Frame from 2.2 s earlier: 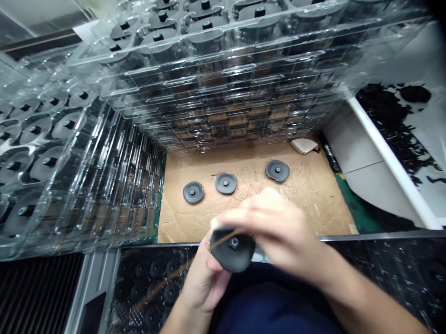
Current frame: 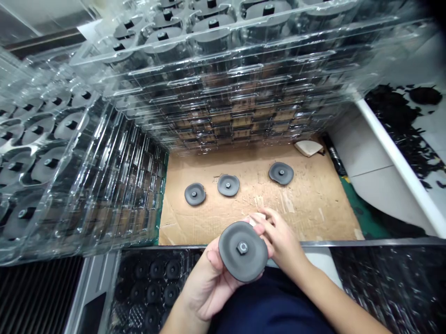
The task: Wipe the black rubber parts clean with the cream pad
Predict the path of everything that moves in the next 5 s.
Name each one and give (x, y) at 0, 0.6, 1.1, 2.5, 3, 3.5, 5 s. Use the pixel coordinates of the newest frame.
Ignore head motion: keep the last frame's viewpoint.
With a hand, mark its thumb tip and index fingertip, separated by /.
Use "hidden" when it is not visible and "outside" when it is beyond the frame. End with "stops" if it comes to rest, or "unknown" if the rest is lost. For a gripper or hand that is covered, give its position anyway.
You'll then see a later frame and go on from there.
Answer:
black rubber disc with metal nut: (242, 250) (234, 235) (234, 256) (256, 279) (255, 276) hidden (243, 271)
cream triangular pad: (254, 221) (244, 225) (226, 232) (253, 227) hidden hidden hidden
left hand: (219, 250)/(251, 228) (224, 243)/(228, 217) (243, 256)/(235, 224) (258, 278)/(269, 246) (262, 279)/(256, 239) (249, 264)/(245, 232) (246, 266)/(248, 239)
right hand: (258, 228)/(249, 214) (253, 232)/(244, 230) (243, 253)/(220, 243) (261, 225)/(246, 221) (258, 272)/(228, 265) (242, 260)/(221, 271) (249, 254)/(223, 261)

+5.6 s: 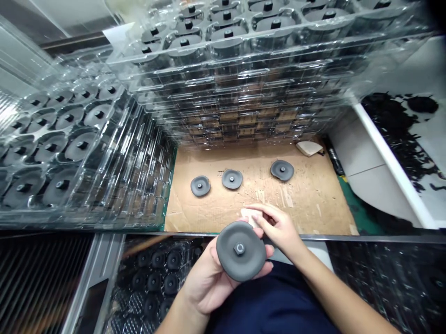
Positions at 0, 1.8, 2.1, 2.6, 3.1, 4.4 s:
black rubber disc with metal nut: (240, 250) (238, 243) (227, 228) (225, 222) (231, 229) (239, 256)
cream triangular pad: (251, 216) hidden hidden (228, 237) (276, 237) (254, 261)
left hand: (227, 251)/(248, 228) (238, 239)/(242, 222) (210, 233)/(225, 211) (232, 225)/(227, 203) (218, 229)/(233, 209) (235, 275)/(247, 222)
right hand: (253, 215)/(244, 210) (244, 217)/(221, 229) (251, 222)/(240, 224) (222, 234)/(208, 236) (275, 229)/(265, 221) (270, 272)/(247, 250)

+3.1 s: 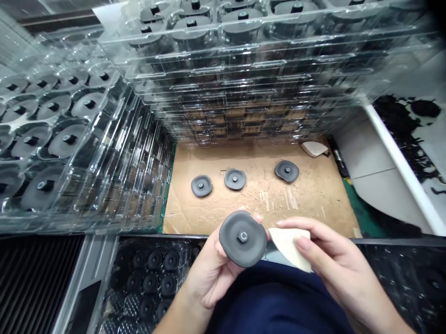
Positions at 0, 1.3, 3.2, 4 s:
black rubber disc with metal nut: (242, 238) (254, 269) (250, 269) (253, 250)
cream triangular pad: (291, 247) (273, 272) hidden (249, 213)
left hand: (229, 238)/(242, 214) (254, 295)/(258, 228) (243, 263)/(255, 233) (256, 272)/(212, 228)
right hand: (290, 237)/(277, 227) (296, 293)/(270, 268) (261, 251)/(232, 250) (279, 237)/(278, 244)

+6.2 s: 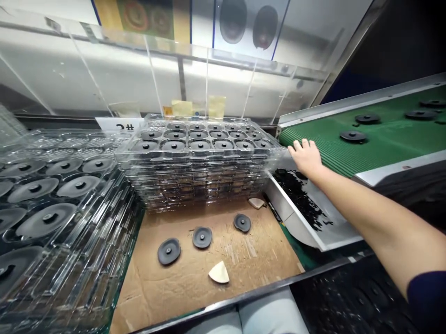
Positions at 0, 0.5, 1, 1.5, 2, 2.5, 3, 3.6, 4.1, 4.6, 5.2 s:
black rubber disc with metal nut: hidden (272, 294) (245, 300) (194, 280) (205, 285) (218, 283) (222, 279) (225, 274) (220, 282) (224, 294) (237, 326)
cream triangular pad: (219, 273) (219, 273) (219, 273) (221, 272) (200, 268) (235, 277) (240, 263) (244, 251) (223, 291) (234, 251) (224, 275)
right hand: (284, 158)/(286, 149) (258, 320)/(244, 299) (240, 313)/(225, 282) (224, 278)/(217, 269) (217, 273)/(205, 261) (237, 285)/(220, 280) (230, 265)/(217, 279) (242, 256)/(233, 246) (234, 285)/(218, 283) (240, 253)/(227, 254) (248, 275)/(229, 279)

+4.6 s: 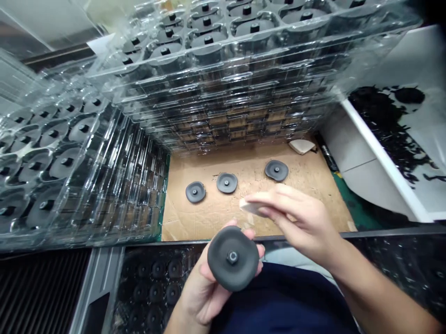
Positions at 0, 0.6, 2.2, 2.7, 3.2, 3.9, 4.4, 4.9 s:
black rubber disc with metal nut: (233, 258) (248, 285) (232, 226) (239, 245) (240, 232) (235, 236) (254, 242) (257, 259)
cream triangular pad: (254, 208) (230, 245) (264, 225) (233, 228) (238, 246) (249, 262) (271, 227) (247, 218)
left hand: (217, 264)/(234, 227) (243, 254)/(250, 226) (225, 224)/(225, 206) (242, 233)/(238, 208) (246, 233)/(237, 204) (242, 237)/(234, 207) (257, 250)/(246, 212) (250, 239)/(268, 239)
right hand: (262, 211)/(243, 209) (269, 251)/(238, 249) (268, 219)/(261, 216) (241, 234)/(223, 227) (251, 248)/(228, 241) (246, 254)/(225, 251) (288, 227)/(264, 220) (258, 213)/(239, 222)

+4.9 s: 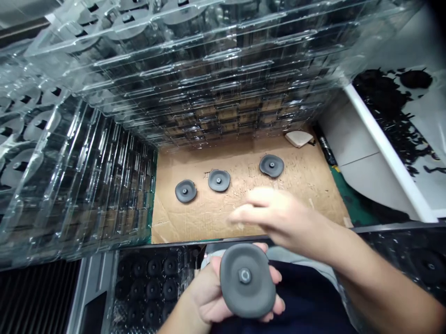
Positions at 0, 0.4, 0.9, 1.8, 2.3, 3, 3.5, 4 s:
black rubber disc with metal nut: (247, 278) (237, 272) (230, 273) (219, 273) outside outside (270, 324) (269, 315)
cream triangular pad: (238, 223) (255, 214) (250, 213) (243, 213) stops
left hand: (239, 256)/(261, 251) (233, 270)/(250, 239) unknown
right hand: (250, 220)/(229, 230) (260, 222)/(246, 213) (226, 255)/(200, 258) (255, 243)/(245, 236) outside outside outside/(288, 329) outside/(289, 324)

